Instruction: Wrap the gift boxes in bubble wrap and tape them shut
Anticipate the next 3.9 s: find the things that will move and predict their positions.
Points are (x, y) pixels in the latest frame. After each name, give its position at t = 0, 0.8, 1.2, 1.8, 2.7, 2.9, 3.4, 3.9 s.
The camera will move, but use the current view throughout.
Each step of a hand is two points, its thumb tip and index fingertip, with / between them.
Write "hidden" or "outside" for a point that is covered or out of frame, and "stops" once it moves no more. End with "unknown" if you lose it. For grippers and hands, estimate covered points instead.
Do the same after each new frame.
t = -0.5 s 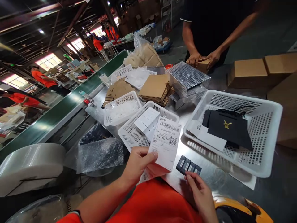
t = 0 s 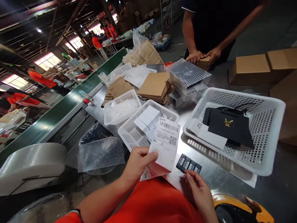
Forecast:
strip of shipping labels: (163, 147) (161, 146) (156, 143) (139, 136) (145, 144) (146, 144) (150, 145) (151, 145)
left hand: (161, 152)/(156, 165) (159, 148)/(157, 158) (154, 146)/(153, 153) (138, 143)/(138, 144) (145, 150)/(143, 150) (146, 151)/(144, 151) (150, 152)/(148, 152) (150, 149)/(148, 150)
right hand: (186, 173)/(185, 172) (190, 176)/(190, 176) (191, 177)/(190, 177) (182, 182)/(182, 174) (181, 176)/(184, 168) (185, 178)/(190, 170) (190, 181)/(196, 175) (187, 180)/(195, 173)

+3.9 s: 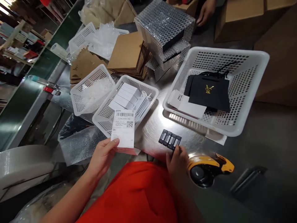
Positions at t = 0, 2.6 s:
white basket of Dior bags: (125, 107) (122, 116)
left hand: (120, 137)/(122, 137) (116, 110)/(115, 102)
right hand: (168, 151)/(176, 144) (140, 130)/(144, 122)

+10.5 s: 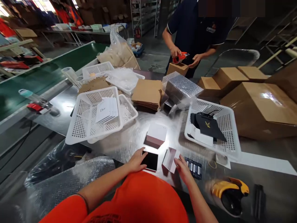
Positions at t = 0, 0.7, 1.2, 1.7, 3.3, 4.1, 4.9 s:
small black product box: (187, 166) (187, 166) (187, 165) (188, 164) (146, 161) stops
left hand: (145, 167)/(149, 154) (147, 161)/(148, 162) (147, 163)/(150, 160) (148, 163)/(150, 159) (141, 176)/(144, 169) (140, 178)/(144, 173) (140, 178)/(143, 173)
right hand: (175, 158)/(174, 152) (191, 167)/(190, 166) (185, 169)/(185, 157) (184, 165)/(189, 156) (151, 168)/(146, 159) (155, 164)/(150, 161) (153, 171)/(149, 163)

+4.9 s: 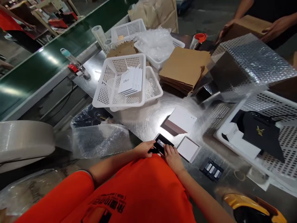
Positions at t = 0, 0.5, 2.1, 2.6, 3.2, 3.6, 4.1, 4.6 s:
white Dior box lid: (188, 149) (188, 149) (164, 156) (163, 149) (167, 145) (185, 155) (167, 145) (160, 144)
left hand: (150, 154)/(153, 152) (156, 147)/(159, 145) (164, 148)/(161, 148) (164, 142)/(159, 144) (154, 140)/(158, 134) (161, 143)/(166, 141) (154, 137)/(157, 135) (158, 142)/(158, 143)
right hand: (163, 153)/(161, 145) (170, 155)/(168, 146) (181, 154)/(175, 148) (161, 158)/(166, 144) (167, 152)/(171, 142) (181, 159)/(190, 153) (166, 153)/(169, 143) (162, 151)/(162, 141)

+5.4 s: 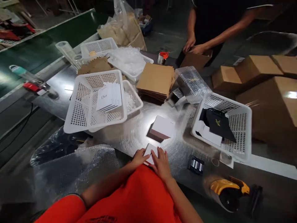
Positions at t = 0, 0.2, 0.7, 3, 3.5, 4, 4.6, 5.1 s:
white Dior gift box: (150, 156) (150, 157) (120, 140) stops
white Dior box lid: (151, 154) (151, 154) (120, 137) stops
white Dior gift box: (162, 128) (162, 128) (160, 128) (196, 188) (175, 157) (158, 155) (156, 154) (154, 155)
white Dior box lid: (163, 126) (163, 126) (161, 124) (173, 180) (150, 160) (140, 142) (140, 137) (140, 139)
right hand: (153, 163)/(150, 151) (151, 162)/(152, 149) (160, 134)/(160, 117) unknown

